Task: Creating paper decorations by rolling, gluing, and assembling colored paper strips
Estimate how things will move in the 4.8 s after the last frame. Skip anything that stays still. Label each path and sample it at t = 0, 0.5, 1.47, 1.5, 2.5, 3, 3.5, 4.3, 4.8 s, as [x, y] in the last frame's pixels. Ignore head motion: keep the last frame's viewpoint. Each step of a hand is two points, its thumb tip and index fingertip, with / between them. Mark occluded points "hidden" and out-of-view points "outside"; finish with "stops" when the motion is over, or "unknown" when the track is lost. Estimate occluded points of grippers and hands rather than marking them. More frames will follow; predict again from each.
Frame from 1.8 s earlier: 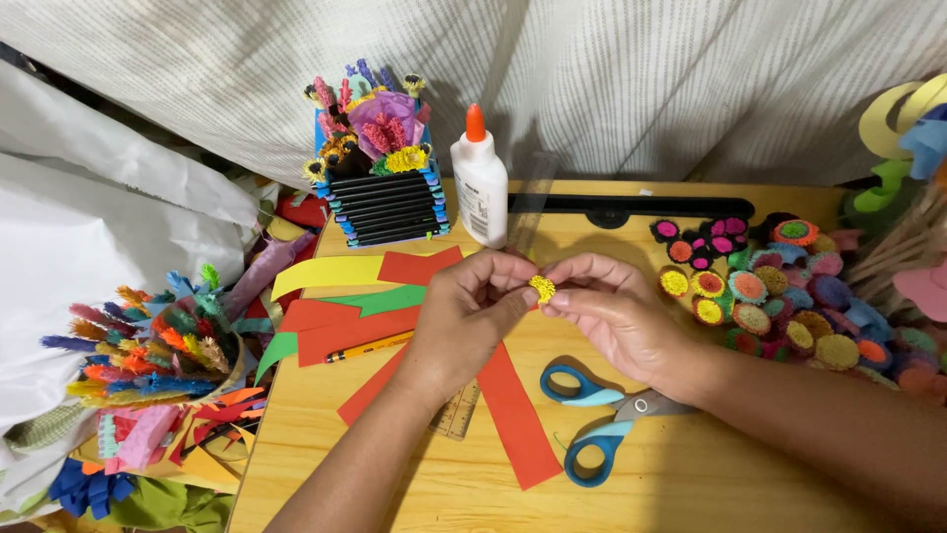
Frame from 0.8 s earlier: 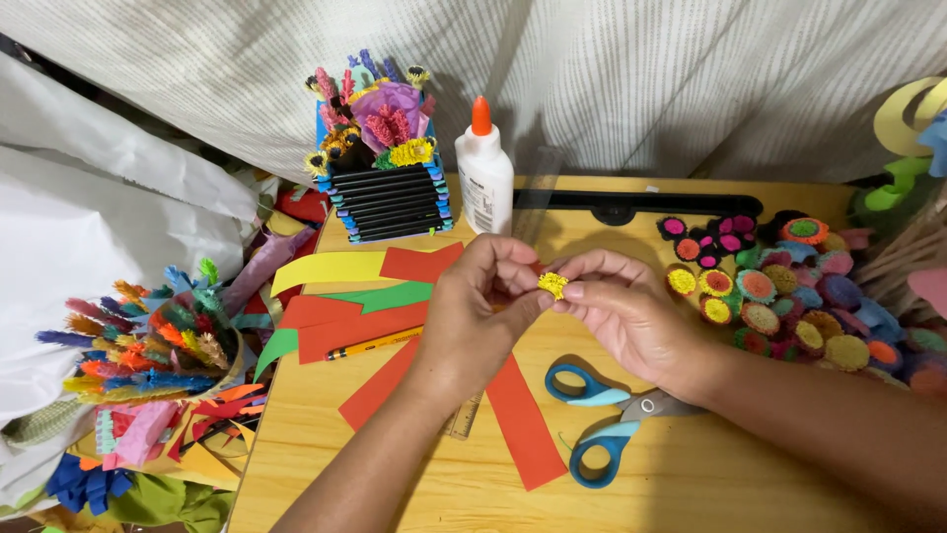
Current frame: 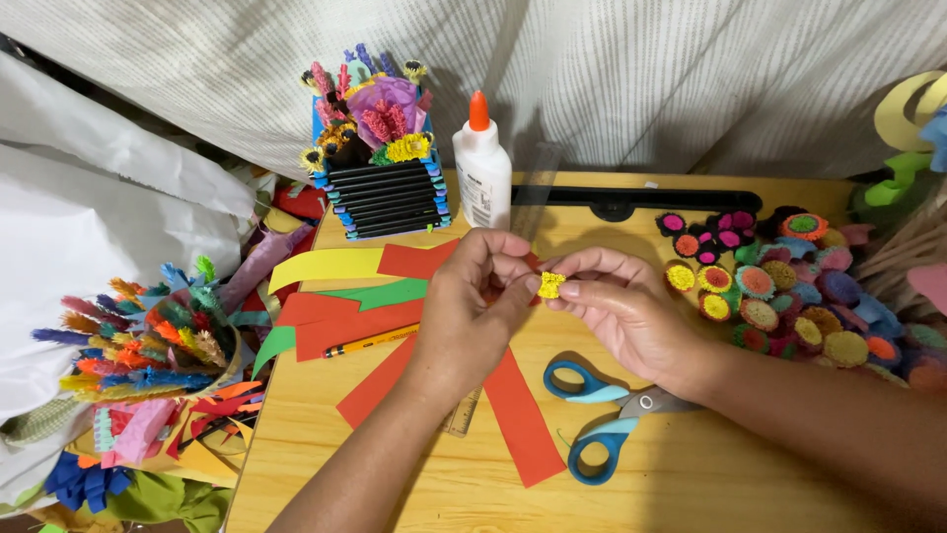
right hand: [563, 288]/[556, 271] [534, 311]/[543, 279] [555, 288]/[546, 272] [553, 289]/[545, 272] [558, 297]/[559, 278] [556, 304]/[559, 280] [564, 297]/[557, 288] [561, 297]/[559, 280] [574, 281]/[571, 268]

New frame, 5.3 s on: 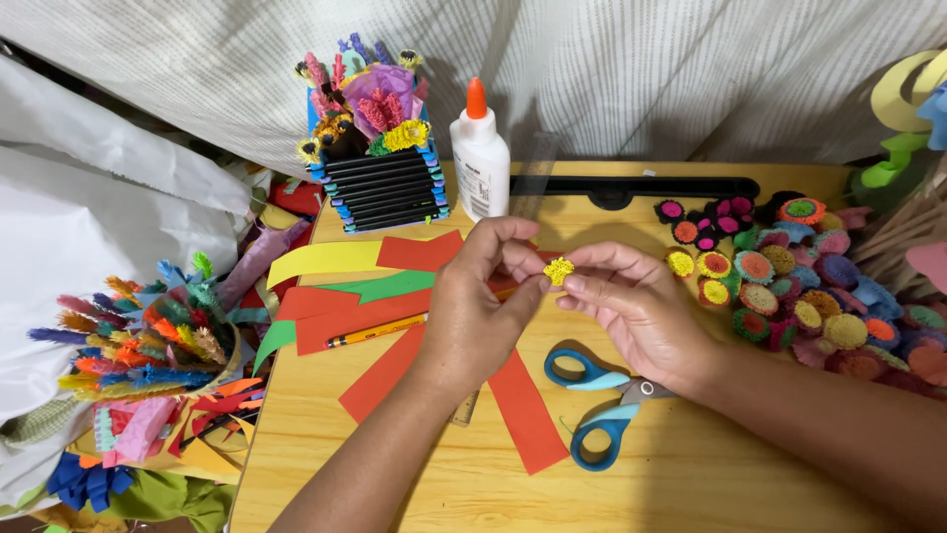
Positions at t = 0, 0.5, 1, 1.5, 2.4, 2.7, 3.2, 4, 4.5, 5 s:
left hand: [545, 286]/[540, 233] [549, 287]/[539, 233] [553, 287]/[546, 231] [548, 274]/[544, 227] [546, 282]/[542, 231] [552, 292]/[542, 231] [548, 284]/[543, 234] [546, 271]/[552, 249] [555, 274]/[553, 261] [554, 278]/[553, 266]
right hand: [568, 278]/[564, 258] [564, 282]/[562, 265] [571, 269]/[562, 259] [564, 280]/[558, 265] [575, 270]/[559, 259] [568, 276]/[559, 261] [563, 280]/[558, 262] [573, 276]/[559, 253] [584, 263]/[571, 236] [578, 271]/[567, 249]

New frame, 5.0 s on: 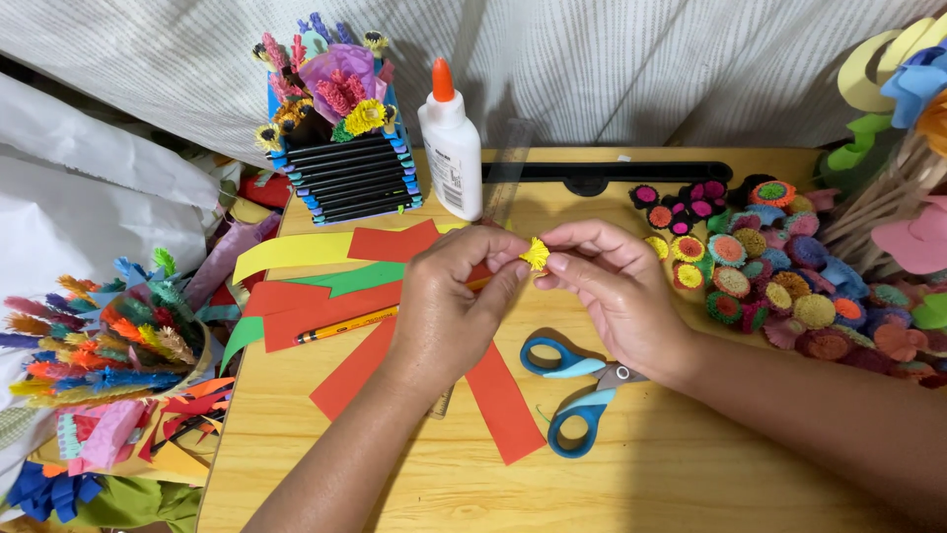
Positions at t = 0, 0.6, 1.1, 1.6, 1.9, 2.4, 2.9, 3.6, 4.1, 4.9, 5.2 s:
small yellow fringed paper flower: [534, 255] [499, 233] [477, 214] [532, 254] [544, 239] [571, 224] stops
long red paper strip: [370, 302] [370, 302] [370, 302] [370, 302] [370, 302] [370, 302] [370, 302] [451, 287] [624, 332] [639, 312] [639, 311]
yellow pencil: [385, 312] [385, 312] [385, 312] [385, 312] [385, 312] [385, 312] [448, 274] [422, 256] [580, 300] [432, 271] [403, 293]
blue-handled scissors: [610, 376] [610, 376] [610, 376] [610, 376] [610, 376] [610, 376] [610, 376] [610, 376] [610, 376] [610, 376] [647, 390]
left hand: [526, 265]/[525, 252] [485, 243]/[492, 228] [469, 221]/[469, 217] [529, 266]/[527, 249] [526, 264]/[524, 247] [422, 230]/[421, 231] [429, 291]/[422, 290] [429, 311]/[403, 292] [590, 318]/[567, 324] [430, 283]/[428, 262] [662, 442]/[631, 378]
right hand: [552, 258]/[541, 235] [565, 243]/[551, 223] [660, 143]/[653, 123] [540, 278]/[523, 239] [561, 251]/[539, 230] [579, 239]/[576, 220] [559, 267]/[537, 248] [658, 453]/[634, 395] [691, 390]/[701, 319] [697, 324]/[685, 306] [696, 327]/[693, 307]

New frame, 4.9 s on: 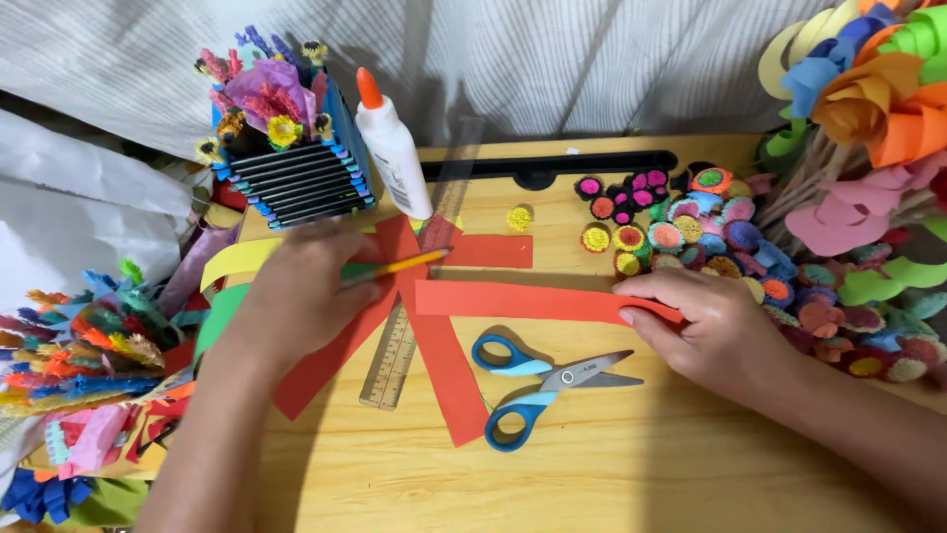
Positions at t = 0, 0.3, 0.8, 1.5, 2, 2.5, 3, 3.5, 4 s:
long red paper strip: [562, 303] [564, 303] [567, 327] [544, 311] [550, 308] [549, 319] [531, 312] [514, 304] [516, 301]
yellow pencil: [377, 272] [340, 293] stops
blue-handled scissors: [555, 381] [587, 375] [553, 415] stops
left hand: [378, 284]/[377, 264] [597, 424]/[568, 365] [498, 313]/[523, 281] [468, 305]/[469, 277] [491, 309]/[498, 279] [477, 297]/[485, 297] [468, 301]/[467, 295] [443, 280]/[457, 290] [439, 293]/[460, 288]
right hand: [627, 312]/[616, 296] [629, 314]/[624, 296] [622, 343]/[597, 329] [627, 333]/[609, 321] [615, 328]/[607, 324] [611, 341]/[596, 303] [586, 314]/[572, 305] [591, 316]/[568, 311] [596, 311]/[566, 317]

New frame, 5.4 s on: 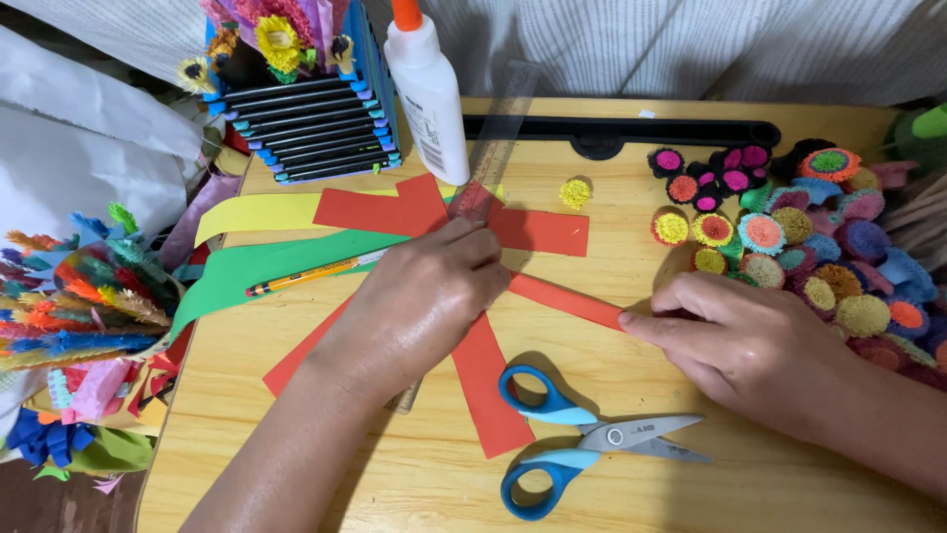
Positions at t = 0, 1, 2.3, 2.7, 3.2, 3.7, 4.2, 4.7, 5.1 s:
long red paper strip: [574, 303] [571, 300] [569, 297] [570, 297] [574, 299] [573, 300] [570, 300] [569, 308] [595, 350]
left hand: [483, 283]/[485, 291] [465, 272]/[492, 271] [467, 261]/[487, 262] [477, 263]/[484, 263] [477, 266]/[500, 253] [480, 265]/[506, 254] [474, 265]/[478, 276] [488, 284]/[482, 270] [494, 235]/[504, 226]
right hand: [665, 319]/[626, 320] [673, 316]/[629, 322] [671, 320]/[629, 320] [668, 323]/[629, 322] [668, 321]/[629, 321] [661, 323]/[627, 319] [668, 320]/[628, 322] [665, 326]/[630, 325] [681, 354]/[643, 345]

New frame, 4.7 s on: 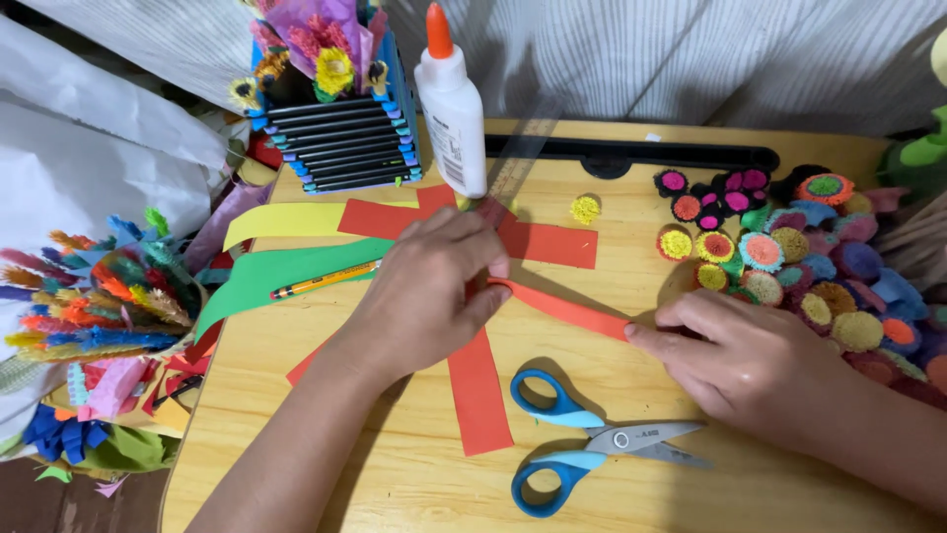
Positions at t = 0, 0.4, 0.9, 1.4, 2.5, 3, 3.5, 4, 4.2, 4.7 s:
long red paper strip: [577, 315] [602, 354] [613, 406] [608, 410] [627, 408] [633, 408] stops
left hand: [501, 291]/[496, 277] [510, 245]/[519, 236] [529, 268]/[542, 264] [517, 248]/[538, 256] [524, 281]/[546, 256] [536, 308]/[543, 284] [544, 284]/[557, 270] [537, 283]/[544, 261] [535, 281]/[539, 260] [536, 291]/[543, 268]
right hand: [668, 335]/[634, 333] [683, 359]/[647, 351] [608, 322]/[583, 284] [560, 304]/[560, 272] [557, 310]/[546, 280] [557, 317]/[544, 292] [563, 308]/[556, 285] stops

